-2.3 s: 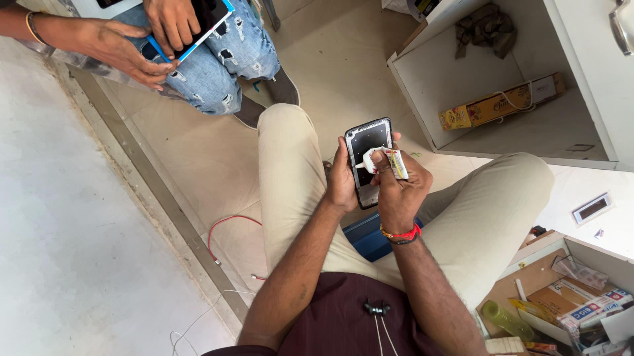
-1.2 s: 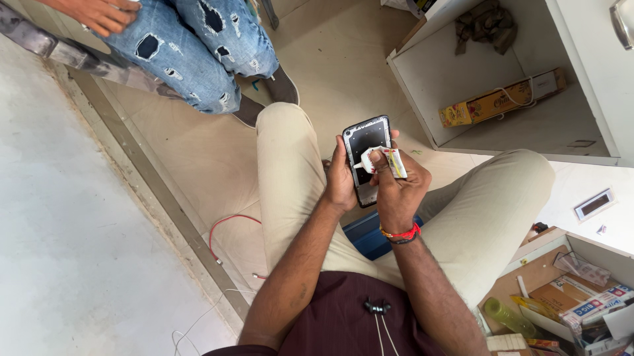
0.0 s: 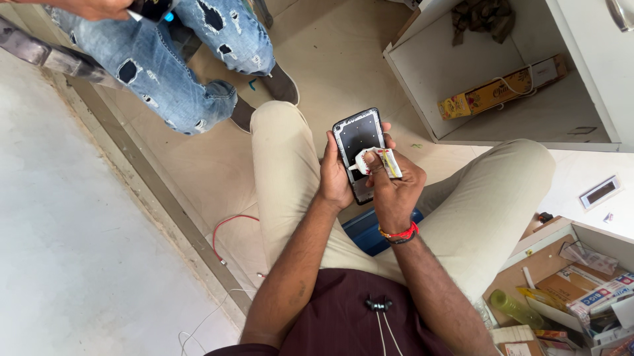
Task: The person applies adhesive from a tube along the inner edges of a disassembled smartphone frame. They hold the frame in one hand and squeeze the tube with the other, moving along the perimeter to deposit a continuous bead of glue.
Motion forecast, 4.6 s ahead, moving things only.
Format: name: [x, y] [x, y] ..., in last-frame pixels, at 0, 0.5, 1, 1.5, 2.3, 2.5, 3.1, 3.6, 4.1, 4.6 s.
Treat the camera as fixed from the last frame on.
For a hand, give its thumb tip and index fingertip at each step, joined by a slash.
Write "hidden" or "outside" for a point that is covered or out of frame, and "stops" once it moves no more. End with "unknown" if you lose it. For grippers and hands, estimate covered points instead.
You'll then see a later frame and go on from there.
black and silver smartphone frame: [363, 155] [361, 154] [359, 151] [359, 150] [360, 169] [361, 149] stops

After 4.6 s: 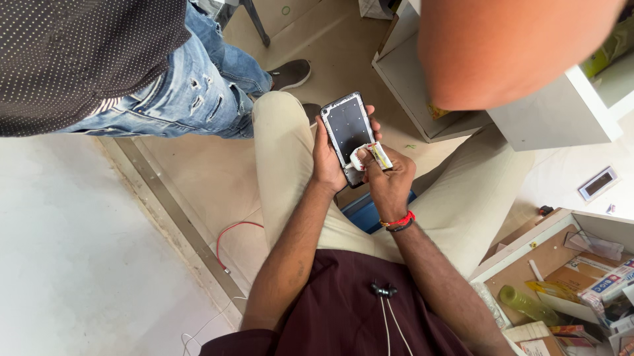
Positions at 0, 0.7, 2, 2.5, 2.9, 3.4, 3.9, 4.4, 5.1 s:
black and silver smartphone frame: [351, 138] [350, 135] [345, 132] [347, 130] [348, 130] [348, 129] [368, 140] [438, 98] [562, 226]
white glue tube: [369, 154] [369, 157] [370, 161] [372, 163] [374, 164] [380, 165] [413, 180] [449, 226] outside
left hand: [312, 114]/[369, 108] [311, 112]/[367, 104] [307, 109]/[362, 101] [308, 109]/[364, 100] [310, 108]/[365, 101] [310, 107]/[366, 98] [331, 108]/[379, 109] [397, 93]/[474, 84] [558, 141]/[623, 253]
right hand: [362, 151]/[361, 159] [362, 154]/[361, 163] [362, 158]/[363, 170] [363, 159]/[364, 171] [364, 158]/[365, 171] [370, 161]/[369, 171] [410, 182]/[403, 170] [457, 228]/[446, 217] [501, 354]/[514, 333]

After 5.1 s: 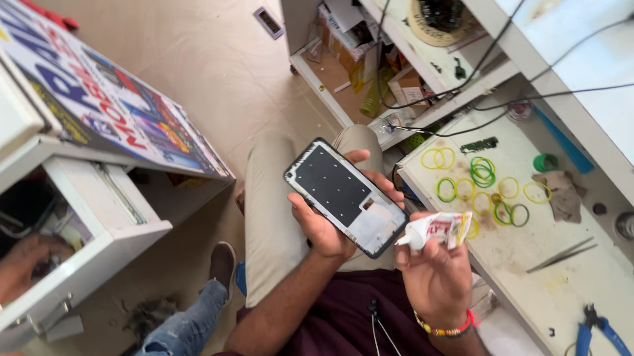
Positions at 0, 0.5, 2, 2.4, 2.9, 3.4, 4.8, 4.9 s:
black and silver smartphone frame: [346, 198] [339, 176] [343, 183] [345, 184] [342, 184] stops
white glue tube: [437, 230] [424, 247] [403, 251] [407, 253] [406, 252] stops
left hand: [283, 198]/[365, 153] [269, 170]/[373, 148] [278, 186]/[377, 172] [280, 187]/[378, 174] [279, 185]/[374, 172] [280, 184]/[368, 166] [276, 181]/[371, 163] [276, 179]/[373, 169]
right hand: [434, 244]/[420, 217] [413, 253]/[408, 233] [389, 250]/[390, 237] [395, 250]/[394, 239] [393, 249]/[392, 238] [392, 246]/[390, 236] [388, 250]/[387, 236] [388, 251]/[388, 236]

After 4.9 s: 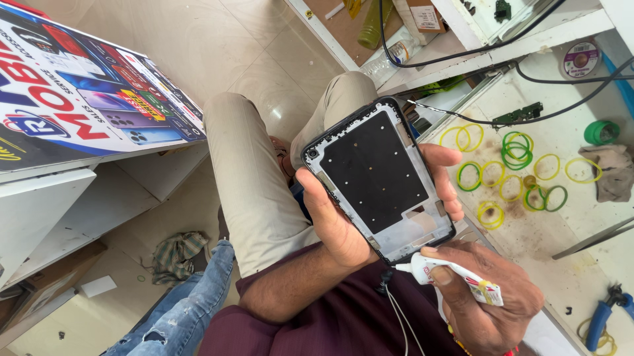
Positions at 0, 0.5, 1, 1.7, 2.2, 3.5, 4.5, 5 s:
white glue tube: [453, 275] [454, 279] [457, 278] [460, 271] [458, 269] [467, 265] [481, 261] [486, 255]
left hand: [286, 174]/[431, 167] [289, 174]/[439, 172] [293, 174]/[441, 176] [298, 170]/[426, 157] [303, 171]/[426, 152] [298, 181]/[421, 152] [300, 187]/[413, 156] [300, 188]/[413, 153]
right hand: [433, 268]/[435, 248] [434, 271]/[435, 250] [435, 267]/[442, 246] [440, 261]/[444, 245] [436, 259]/[441, 239] [448, 256]/[451, 239] [466, 252]/[469, 234] [468, 244]/[472, 230]

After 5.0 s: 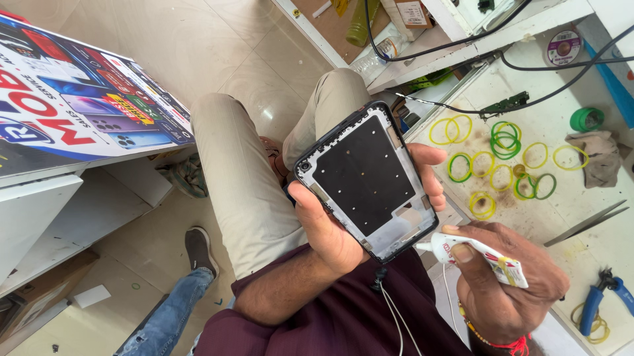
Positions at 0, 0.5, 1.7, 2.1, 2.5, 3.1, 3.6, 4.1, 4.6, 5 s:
black and silver smartphone frame: [367, 182] [365, 180] [370, 177] [372, 176] [379, 177] [378, 177] [382, 181] [384, 179] [389, 178] [395, 177]
white glue tube: [477, 256] [473, 254] [489, 246] [485, 248] [494, 249] [499, 247] [505, 248] [505, 250] [510, 250] [513, 250]
left hand: [284, 189]/[401, 152] [284, 187]/[401, 146] [286, 181]/[405, 149] [287, 180]/[407, 147] [296, 179]/[414, 149] [296, 178]/[414, 150] [300, 180]/[419, 154] [303, 178]/[418, 152] [307, 174]/[424, 150] [312, 171]/[433, 151]
right hand: [458, 245]/[461, 230] [455, 243]/[455, 228] [472, 236]/[481, 220] [469, 236]/[475, 221] [475, 237]/[482, 223] [484, 233]/[489, 224] [489, 235]/[500, 224] [489, 236]/[499, 228] [495, 235]/[502, 229] [496, 232]/[505, 229]

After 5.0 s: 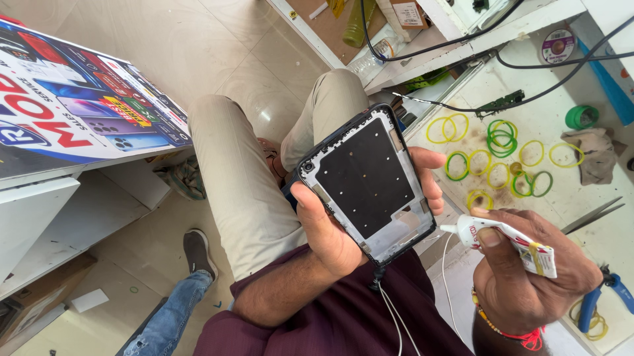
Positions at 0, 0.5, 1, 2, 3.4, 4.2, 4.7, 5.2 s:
black and silver smartphone frame: [368, 185] [370, 184] [370, 206] [408, 238] [401, 231] stops
white glue tube: [504, 239] [507, 236] [499, 213] [449, 221] [434, 194] stops
left hand: [284, 191]/[404, 152] [289, 186]/[410, 160] [300, 192]/[411, 174] [359, 197]/[432, 199] [356, 192]/[427, 200] [353, 195]/[427, 209] stops
right hand: [484, 223]/[494, 218] [487, 224]/[494, 217] [500, 224]/[483, 205] [425, 221]/[439, 194] [414, 196]/[425, 170] [411, 195]/[422, 172] stops

